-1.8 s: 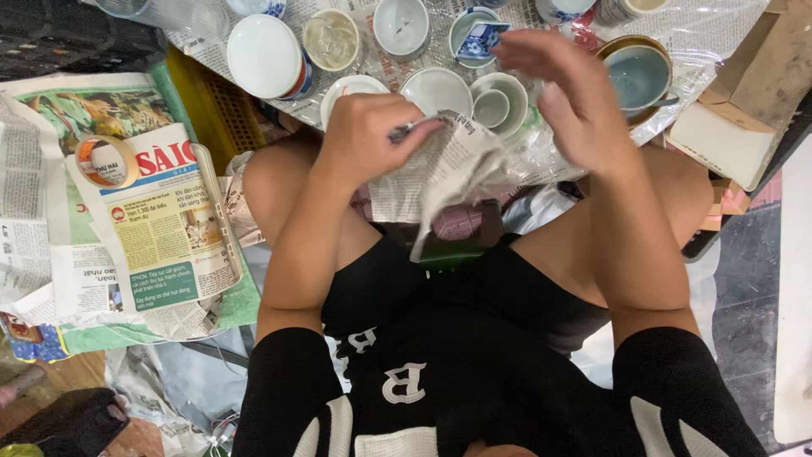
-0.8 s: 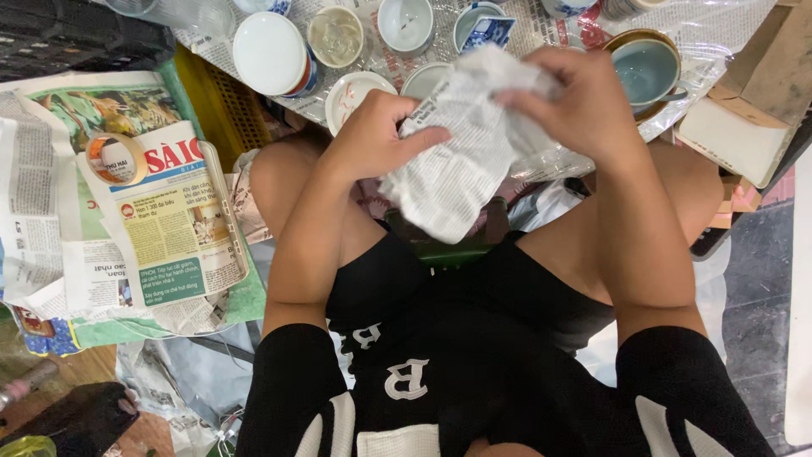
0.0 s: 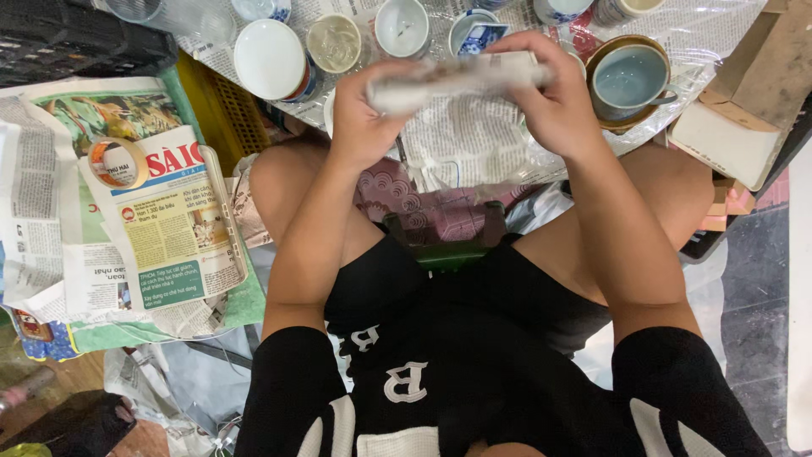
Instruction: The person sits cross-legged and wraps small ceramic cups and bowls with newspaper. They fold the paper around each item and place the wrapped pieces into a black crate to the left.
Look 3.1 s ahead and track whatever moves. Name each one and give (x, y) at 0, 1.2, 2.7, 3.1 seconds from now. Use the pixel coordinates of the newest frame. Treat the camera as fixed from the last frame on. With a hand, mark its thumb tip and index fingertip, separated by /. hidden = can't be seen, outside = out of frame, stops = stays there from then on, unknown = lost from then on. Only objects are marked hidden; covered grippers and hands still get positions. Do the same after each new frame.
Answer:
black-and-white newspaper piece: (459, 89) (468, 88) (463, 116) (459, 104)
left hand: (431, 110)/(426, 79) (437, 100)/(436, 84) (427, 100)/(440, 105) (428, 110)/(439, 88)
right hand: (502, 71)/(497, 67) (488, 108)/(495, 56) (487, 111)/(479, 97) (475, 114)/(473, 74)

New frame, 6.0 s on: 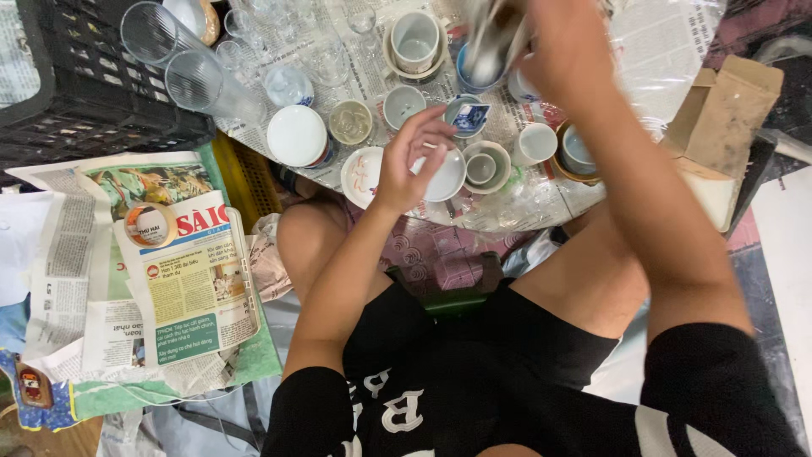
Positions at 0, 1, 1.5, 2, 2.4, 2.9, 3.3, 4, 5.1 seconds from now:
newspaper piece with blue 'Ngọc Linh' advert: (485, 38) (423, 156) (401, 139) (427, 160) (436, 170) (446, 198) (454, 191) (467, 163) (444, 173)
brown ceramic cup: (505, 28) (452, 143) (565, 66) (541, 63) stops
left hand: (439, 152)/(441, 109) (385, 147)/(410, 131) (337, 119)/(351, 103) (377, 132)/(390, 115) (393, 140)/(409, 129) (419, 146)/(445, 166) (400, 137)/(433, 152) (382, 156)/(405, 153) (416, 167)/(409, 153)
right hand: (524, 50)/(518, 8) (429, 189)/(456, 123) (534, 95)/(577, 47) (531, 87)/(559, 45) unknown

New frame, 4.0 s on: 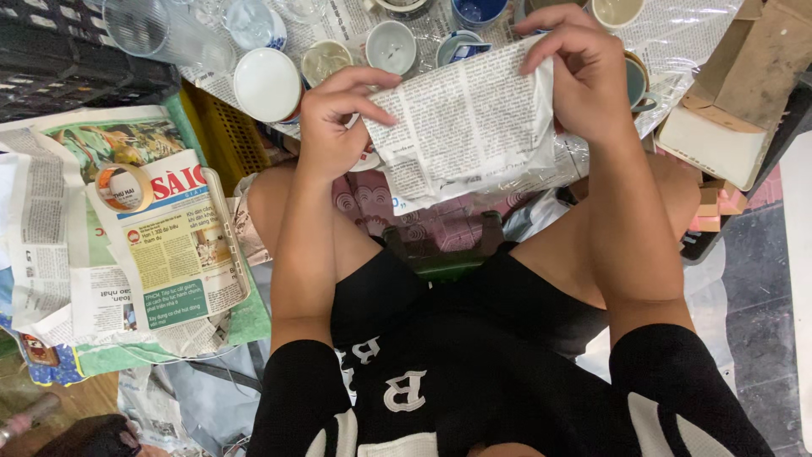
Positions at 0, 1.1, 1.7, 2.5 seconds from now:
newspaper piece with blue 'Ngọc Linh' advert: (463, 124) (437, 137) (434, 91) (441, 142)
left hand: (368, 118)/(392, 115) (405, 131)/(398, 115) (400, 106)/(400, 89) (391, 146)/(420, 108)
right hand: (538, 59)/(525, 71) (474, 102)/(480, 92) (474, 88)/(473, 66) (475, 117)/(487, 54)

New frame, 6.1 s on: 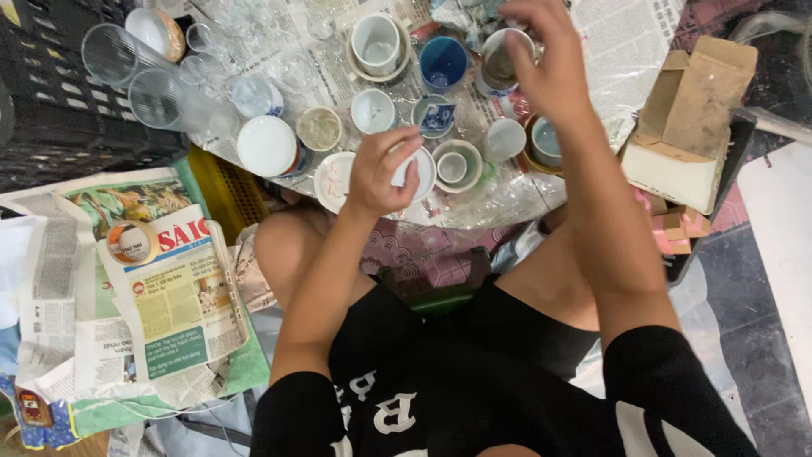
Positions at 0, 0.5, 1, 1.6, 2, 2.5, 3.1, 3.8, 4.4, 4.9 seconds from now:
newspaper piece with blue lettering and photo: hidden hidden (479, 0) (434, 162) (419, 157) (379, 152) (372, 147) (388, 157) (394, 171) (405, 151)
small orange cup with white interior: hidden hidden hidden hidden hidden (419, 172) (582, 71) (591, 79) (612, 81) (612, 81)
left hand: (414, 158)/(416, 140) (418, 156)/(416, 131) (420, 152)/(396, 104) (409, 175)/(405, 146) (385, 164)/(383, 160) (352, 151)/(349, 148) (343, 137)/(340, 115) (369, 144)/(362, 121) (374, 147)/(369, 118) (372, 159)/(357, 119)

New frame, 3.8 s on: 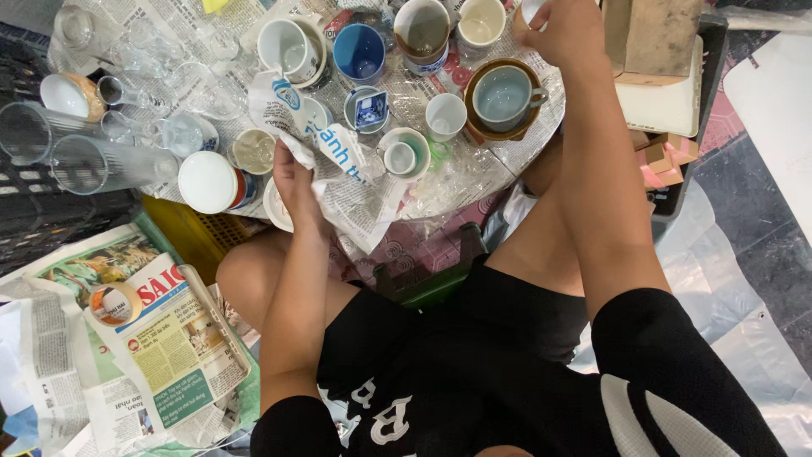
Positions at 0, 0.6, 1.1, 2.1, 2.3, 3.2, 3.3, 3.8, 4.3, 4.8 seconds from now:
newspaper piece with blue lettering and photo: (332, 159) (337, 173) (337, 152) (369, 191) (354, 188) (351, 160) (350, 156) (354, 168) (372, 172) (343, 144)
left hand: (307, 152)/(296, 129) (308, 156)/(298, 125) (306, 169)/(284, 131) (308, 194)/(319, 186) (289, 206)/(288, 165) (318, 162)/(317, 153) (315, 162)/(315, 152) (310, 180)/(323, 178) (357, 188)/(354, 173) (341, 169)/(342, 157)
right hand: (524, 42)/(540, 32) (433, 164)/(414, 77) (379, 129)/(374, 111) (396, 146)/(375, 155) (377, 161)/(363, 143) (366, 157)/(352, 126) (375, 148)/(362, 126) (397, 132)/(375, 142) (369, 187)/(342, 129) (374, 162)/(366, 144)

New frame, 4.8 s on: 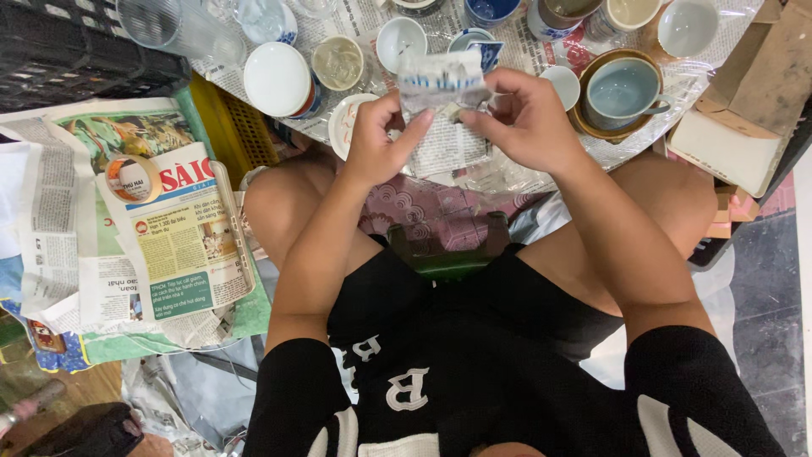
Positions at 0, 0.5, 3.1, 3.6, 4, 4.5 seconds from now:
newspaper piece with blue lettering and photo: (441, 91) (448, 129) hidden hidden hidden hidden
left hand: (429, 117)/(434, 104) (417, 126)/(439, 122) outside outside unknown
right hand: (467, 121)/(466, 99) (462, 122)/(461, 76) (565, 65)/(567, 25) outside outside outside

